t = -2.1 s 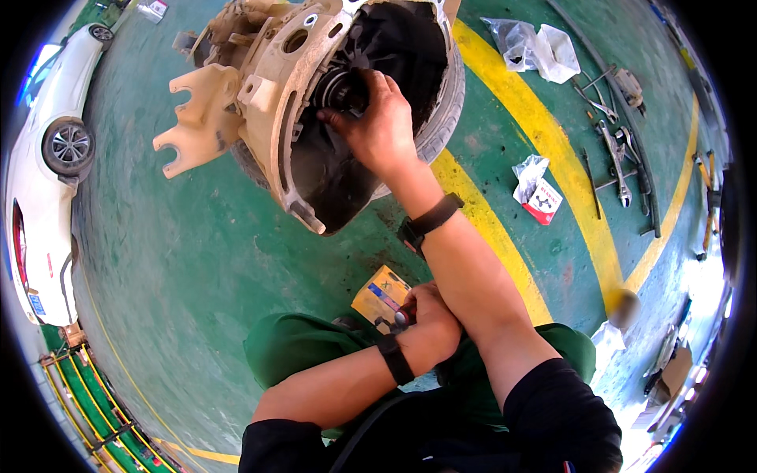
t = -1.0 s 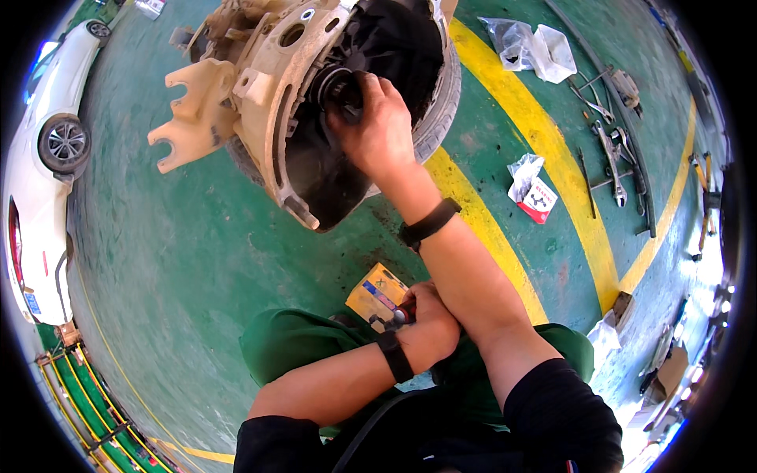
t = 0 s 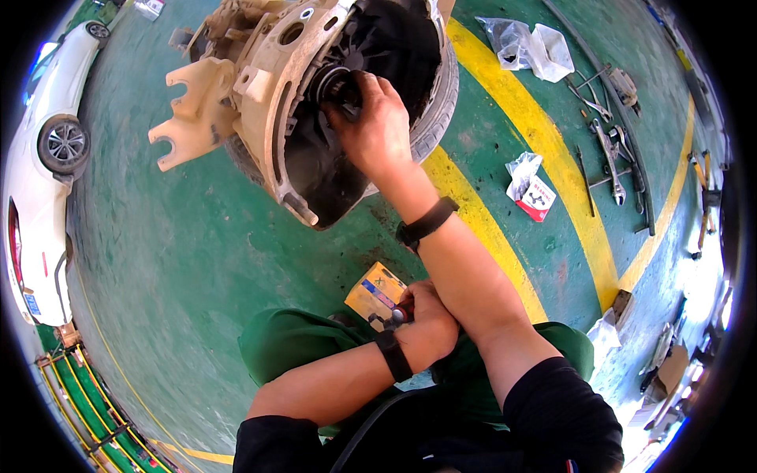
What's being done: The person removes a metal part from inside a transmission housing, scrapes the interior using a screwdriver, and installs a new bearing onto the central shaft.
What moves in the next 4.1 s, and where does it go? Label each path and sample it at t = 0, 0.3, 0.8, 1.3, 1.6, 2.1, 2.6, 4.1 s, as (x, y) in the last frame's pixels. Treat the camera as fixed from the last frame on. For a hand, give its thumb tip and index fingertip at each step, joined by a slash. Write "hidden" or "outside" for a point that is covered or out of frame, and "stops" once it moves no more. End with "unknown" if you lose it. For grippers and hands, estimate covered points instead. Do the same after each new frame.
red-handled screwdriver: (402, 312) (402, 312) (402, 313) (403, 313) (406, 313) (407, 314) (403, 313) (419, 303)
left hand: (430, 314)/(432, 305) (432, 314)/(435, 304) (430, 314)/(429, 305) (431, 316)/(433, 306) (432, 314)/(431, 308) (435, 317)/(435, 308) (431, 318)/(430, 308) (435, 304)/(434, 286)
right hand: (328, 104)/(354, 79) (329, 105)/(353, 80) (323, 97)/(357, 93) (326, 100)/(355, 90) (337, 109)/(347, 74) (334, 111)/(361, 74) (333, 111)/(362, 67) (333, 124)/(330, 97)

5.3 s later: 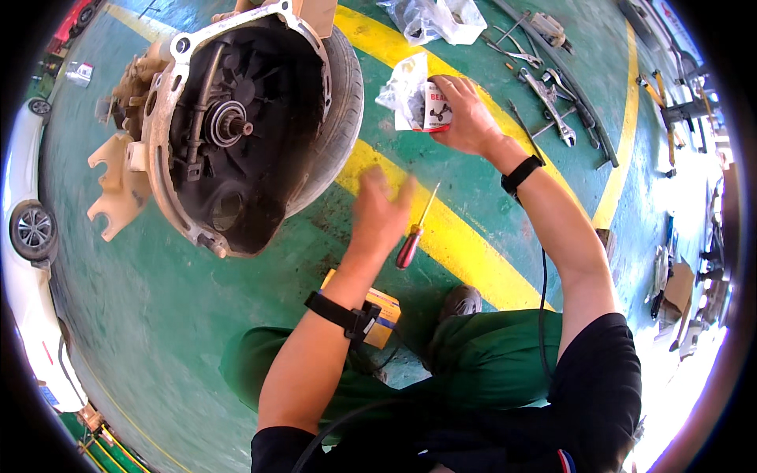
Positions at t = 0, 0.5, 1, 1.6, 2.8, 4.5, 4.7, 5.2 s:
red-handled screwdriver: (415, 234) (415, 234) (415, 234) (415, 234) (415, 234) (356, 194) (337, 211) (229, 195)
red and white bearing box: (435, 108) (407, 131) (459, 156) (461, 150) stops
small clear plastic bag: (406, 86) (380, 139) (342, 138) (313, 153) (454, 102) (445, 127) stops
new release bearing with metal clip: hidden hidden (382, 137) (368, 126) (350, 199) (460, 312) (451, 306) (425, 304)
left hand: (413, 180)/(379, 171) (360, 153)/(368, 165) (315, 123)/(334, 111) (266, 125)/(342, 101) (308, 170)/(342, 166) (486, 310)/(475, 304) (474, 301)/(467, 291) (447, 293)/(441, 291)
right hand: (436, 128)/(432, 78) (419, 146)/(399, 101) (412, 93)/(394, 125) (380, 64)/(376, 58) (478, 88)/(491, 88) (345, 176)/(358, 174) (352, 211)/(347, 189) (268, 174)/(267, 164)

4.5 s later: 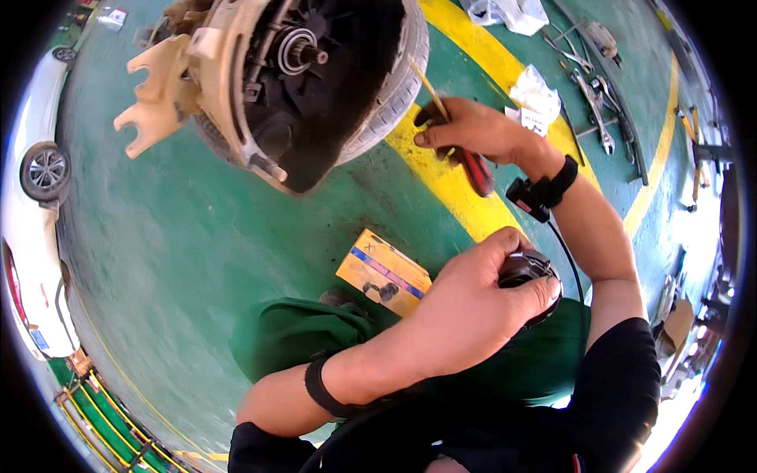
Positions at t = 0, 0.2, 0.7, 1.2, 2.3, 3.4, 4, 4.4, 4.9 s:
red-handled screwdriver: (457, 140) (428, 156) (341, 99) (358, 101) hidden (387, 80) (382, 39) (395, 26) (392, 13)
new release bearing with metal clip: (528, 281) (523, 273) (502, 266) (507, 281) (513, 298) (518, 304) (517, 299) (520, 307) (520, 318)
left hand: (555, 281)/(541, 276) (549, 268)/(537, 261) (528, 256)/(515, 256) (535, 278)/(520, 269) (543, 310)/(526, 291) (540, 324)/(522, 300) (540, 321)/(519, 297) (541, 328)/(522, 301) (526, 340)/(513, 313)
right hand: (416, 133)/(423, 136) (415, 171)/(408, 149) (335, 116)/(333, 107) (343, 106)/(344, 95) (343, 103)/(340, 98) (397, 90)/(395, 79) (391, 44)/(388, 37) (411, 36)/(417, 33) (418, 26)/(424, 21)

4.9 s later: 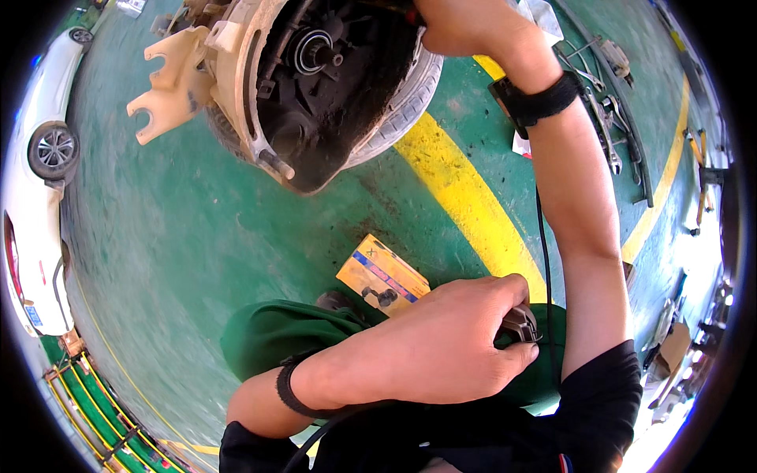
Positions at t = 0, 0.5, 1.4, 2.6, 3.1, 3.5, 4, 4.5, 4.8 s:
red-handled screwdriver: (409, 13) (403, 23) (363, 10) (423, 28) (402, 27) (401, 10) outside (386, 3) (375, 1)
new release bearing with metal clip: (518, 328) (513, 327) (502, 334) (506, 346) (506, 337) stops
left hand: (523, 349)/(511, 322) (515, 350)/(504, 316) (506, 354)/(495, 322) (506, 365)/(495, 336) (508, 354)/(496, 327) (507, 353)/(495, 328) (503, 353)/(489, 327) stops
right hand: (434, 29)/(439, 24) (438, 27)/(439, 18) (363, 3)/outside (430, 14)/(450, 9) outside (413, 5)/outside outside outside outside

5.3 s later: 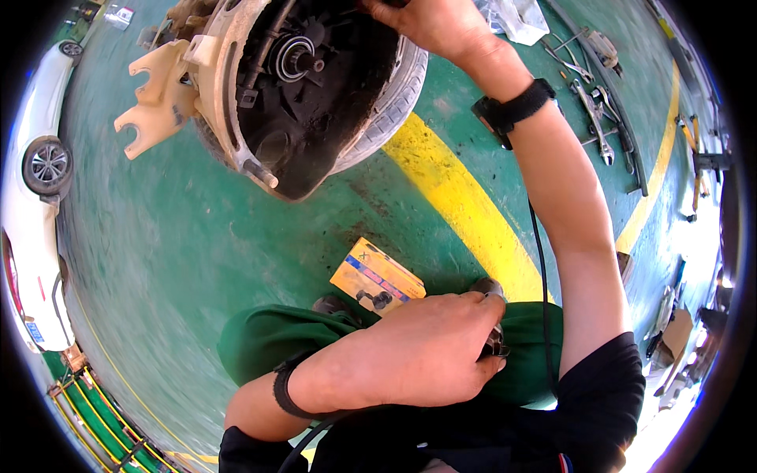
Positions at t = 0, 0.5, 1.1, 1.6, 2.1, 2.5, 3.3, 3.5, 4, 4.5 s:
red-handled screwdriver: (363, 6) (369, 8) (396, 5) (390, 4) (384, 4) (385, 5) (421, 58) (426, 36) (426, 52) (406, 19)
new release bearing with metal clip: (494, 342) (495, 352) (491, 348) (493, 344) (491, 345) (489, 351) (493, 357) (502, 359) (499, 357) (487, 352)
left hand: (494, 358)/(481, 331) (491, 367)/(480, 335) (486, 364)/(476, 331) (488, 358)/(476, 329) (488, 359)/(476, 330) (484, 365)/(473, 334) (483, 365)/(474, 338) (489, 367)/(479, 339) (487, 364)/(479, 335) (479, 365)/(468, 337)
right hand: outside (387, 5)/outside outside outside outside outside (439, 29)/(454, 28) (448, 30)/(460, 33) (445, 38)/(460, 37) (420, 3)/outside

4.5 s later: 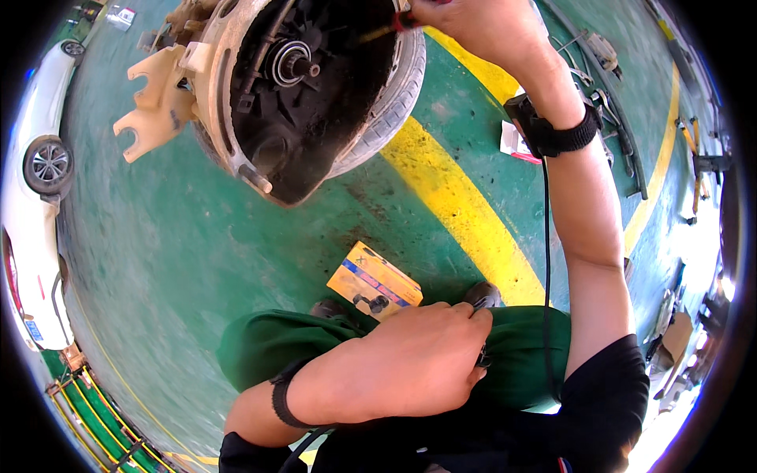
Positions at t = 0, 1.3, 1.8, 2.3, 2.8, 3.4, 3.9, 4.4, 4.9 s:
red-handled screwdriver: (402, 21) (374, 2) (408, 36) (414, 89) (399, 127) (382, 136) (391, 133) (411, 121) (428, 111)
left hand: (474, 370)/(464, 342) (475, 360)/(463, 332) (476, 368)/(465, 341) (468, 369)/(462, 343) (466, 361)/(462, 343) (461, 363)/(466, 342) (453, 367)/(458, 348) (455, 365)/(460, 343) (464, 369)/(473, 344)
right hand: (416, 5)/outside (394, 1)/outside (420, 36)/(433, 21) (430, 80)/(441, 78) (419, 113)/(426, 119) (405, 129)/(414, 130) (411, 126)/(417, 127) (433, 109)/(435, 109) (449, 109)/(451, 114)

